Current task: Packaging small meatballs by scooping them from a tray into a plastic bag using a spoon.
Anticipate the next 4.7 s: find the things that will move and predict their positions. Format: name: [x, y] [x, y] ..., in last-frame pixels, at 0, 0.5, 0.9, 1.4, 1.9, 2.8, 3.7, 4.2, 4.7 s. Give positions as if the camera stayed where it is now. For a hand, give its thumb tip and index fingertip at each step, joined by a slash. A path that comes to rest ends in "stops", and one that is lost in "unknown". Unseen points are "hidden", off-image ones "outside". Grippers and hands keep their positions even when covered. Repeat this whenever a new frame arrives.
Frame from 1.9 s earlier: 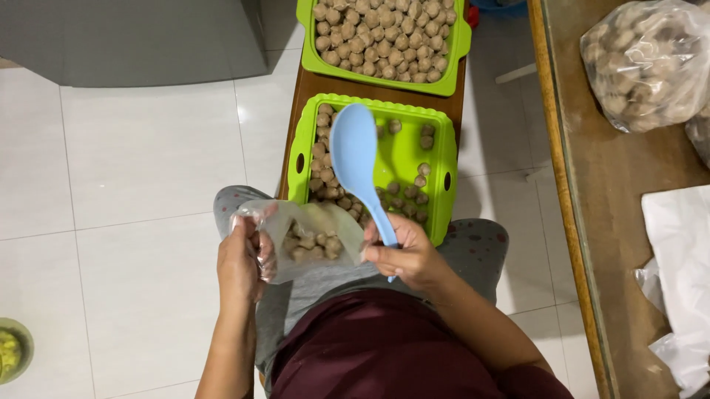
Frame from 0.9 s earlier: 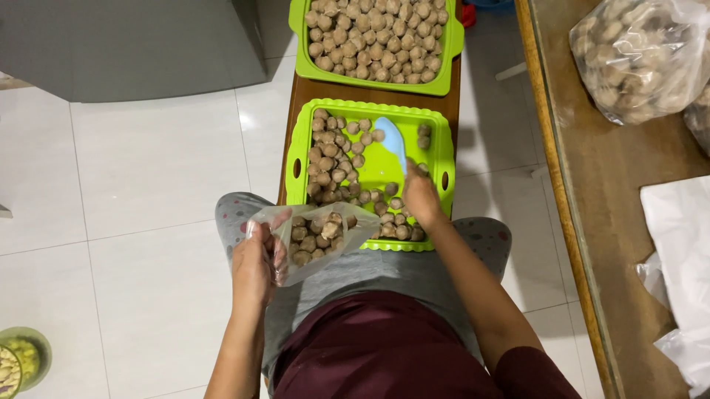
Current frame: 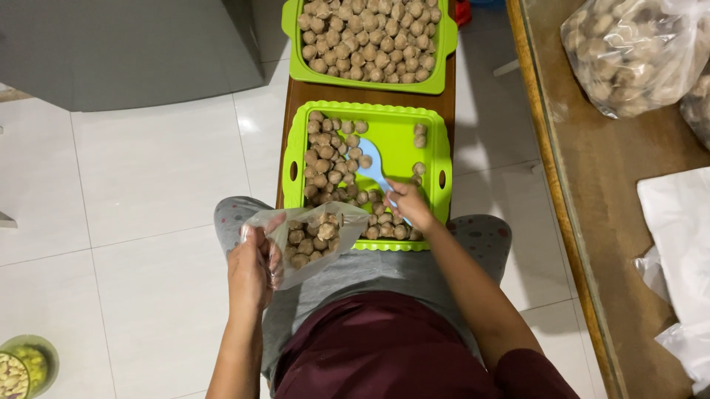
light blue plastic spoon: [374, 168] [387, 180] [375, 178] [332, 202] [386, 129] [372, 176] [332, 205] [401, 161] [374, 229]
spoonful of three meatballs: [358, 160] [374, 161] [351, 153] hidden hidden hidden hidden hidden hidden
left hand: [242, 217]/[269, 250] [242, 217]/[276, 247] [242, 218]/[280, 208] [238, 215]/[279, 208] [238, 222]/[277, 213] [239, 223]/[277, 212] [236, 214]/[275, 204] [230, 220]/[270, 211] [231, 222]/[271, 234]
right hand: [389, 192]/[389, 180] [404, 205]/[403, 193] [417, 227]/[408, 197] [383, 260]/[363, 232] [411, 170]/[403, 147] [388, 203]/[386, 190] [384, 263]/[366, 231] [435, 215]/[427, 186] [420, 268]/[402, 247]

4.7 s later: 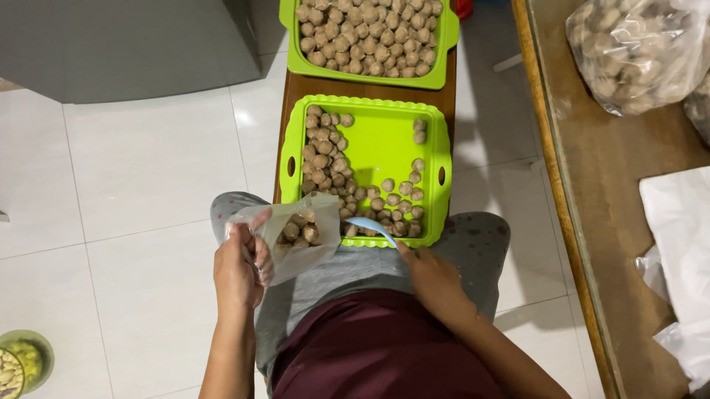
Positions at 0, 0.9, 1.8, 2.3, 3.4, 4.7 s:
light blue plastic spoon: [373, 226] [428, 135] [379, 179] [379, 177] [382, 174] [387, 165]
left hand: [227, 218]/[269, 231] [231, 219]/[274, 213] [233, 218]/[275, 212] [232, 218]/[275, 214] [237, 218]/[276, 212] [226, 220]/[265, 205]
right hand: [419, 266]/[400, 245] [441, 183]/[443, 157] [398, 206]/[395, 192] [394, 204]/[393, 190] [398, 198]/[397, 184] [433, 228]/[432, 223]

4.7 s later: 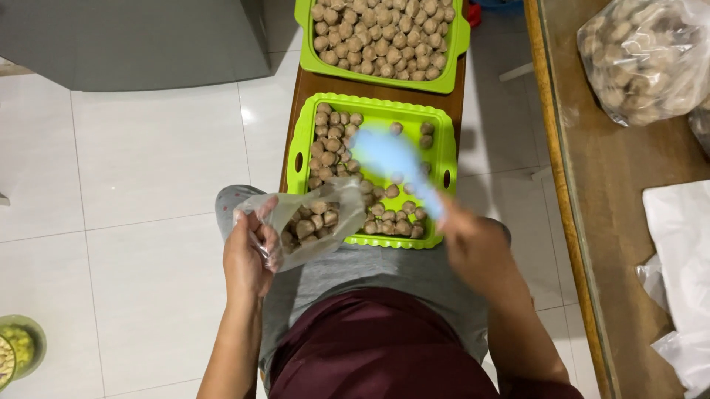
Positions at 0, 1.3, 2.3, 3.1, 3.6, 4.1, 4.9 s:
light blue plastic spoon: [399, 164] [384, 184] [355, 202] [421, 125] [386, 146] [403, 155] [392, 203]
spoonful of three meatballs: hidden [364, 174] [316, 192] hidden hidden hidden hidden
right hand: [443, 228]/[441, 223] [408, 204]/[401, 192] [403, 243]/[383, 213] [441, 169]/[437, 146] [413, 164]/[411, 153] [434, 186]/[423, 166] [416, 221]/[406, 208]

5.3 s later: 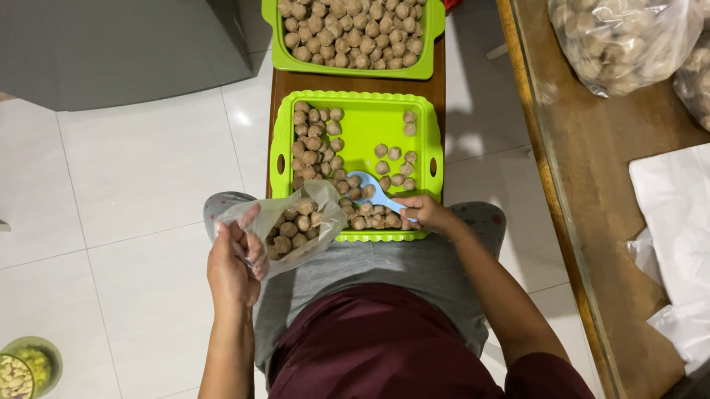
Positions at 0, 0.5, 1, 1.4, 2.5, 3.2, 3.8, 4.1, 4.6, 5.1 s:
light blue plastic spoon: [377, 195] [381, 191] [382, 164] [309, 204] [366, 171] [382, 179] [321, 191] [394, 162] [358, 227] [383, 184]
spoonful of three meatballs: [358, 188] [365, 180] [365, 148] hidden hidden hidden hidden hidden hidden hidden
right hand: [402, 213]/[394, 200] [407, 209]/[402, 196] [415, 196]/[406, 178] [366, 247]/[342, 221] [388, 197]/[385, 185] [411, 203]/[406, 190] [380, 239]/[361, 215] [436, 212]/[423, 186] [398, 254]/[388, 247] [417, 227]/[409, 209]

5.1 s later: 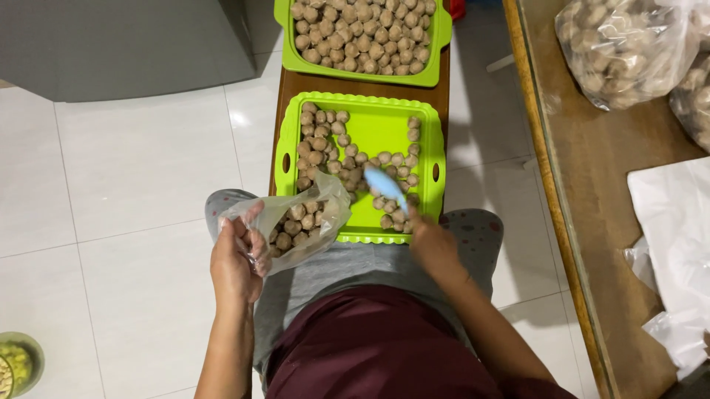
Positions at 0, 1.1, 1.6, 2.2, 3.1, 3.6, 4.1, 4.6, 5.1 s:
light blue plastic spoon: [387, 186] [385, 187] [400, 168] [308, 221] [359, 118] [367, 173] [357, 169] [373, 172] [327, 218]
small clear plastic bag of meatballs: [293, 224] [295, 223] [296, 224] [286, 234] [289, 235] [290, 232] [292, 232] [291, 232] [283, 236]
spoonful of five meatballs: hidden [372, 171] [386, 148] [294, 235] hidden hidden hidden hidden hidden
spoonful of four meatballs: hidden hidden hidden hidden hidden [346, 163] [342, 157] [358, 157] [296, 210]
right hand: [419, 230]/[411, 212] [399, 208]/[400, 197] [421, 199]/[419, 184] [363, 260]/[339, 236] [391, 162]/[380, 136] [387, 197]/[382, 182] [374, 190]/[372, 176] [389, 193]/[389, 180] [367, 252]/[351, 230]

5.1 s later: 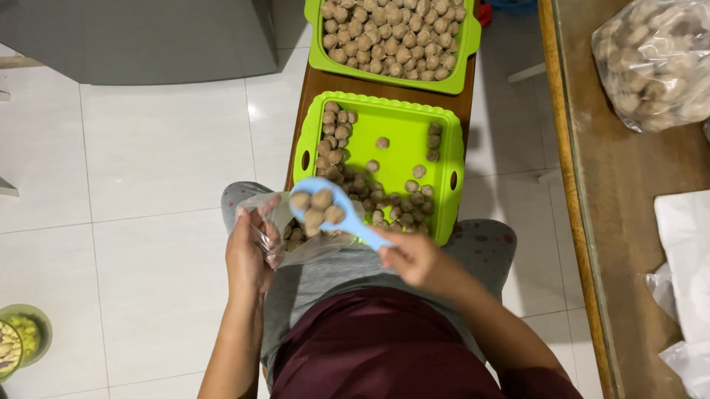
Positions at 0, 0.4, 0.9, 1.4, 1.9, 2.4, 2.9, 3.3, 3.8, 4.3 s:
light blue plastic spoon: [346, 218] [328, 197] [338, 178] [362, 150] [409, 140] [371, 154] [370, 156] [379, 160] [386, 175] [390, 165]
small clear plastic bag of meatballs: [301, 233] [296, 229] [298, 230] [301, 233] [309, 233] [313, 234] [314, 233] [312, 231] [312, 231] [314, 225]
left hand: [243, 209]/[278, 197] [229, 213]/[265, 202] [232, 212]/[268, 203] [229, 220]/[259, 212] [239, 217]/[274, 213] [248, 219]/[282, 216] [251, 218]/[284, 214] [245, 218]/[279, 213] [247, 216]/[281, 209] [246, 207]/[282, 198]
right hand: [384, 255]/[368, 232] [371, 248]/[359, 224] [343, 226]/[350, 212] [364, 214]/[367, 195] [425, 173]/[420, 172] [388, 179]/[386, 174] [385, 174]/[381, 173] [403, 193]/[400, 183] [409, 193]/[408, 187] [427, 211]/[421, 194]

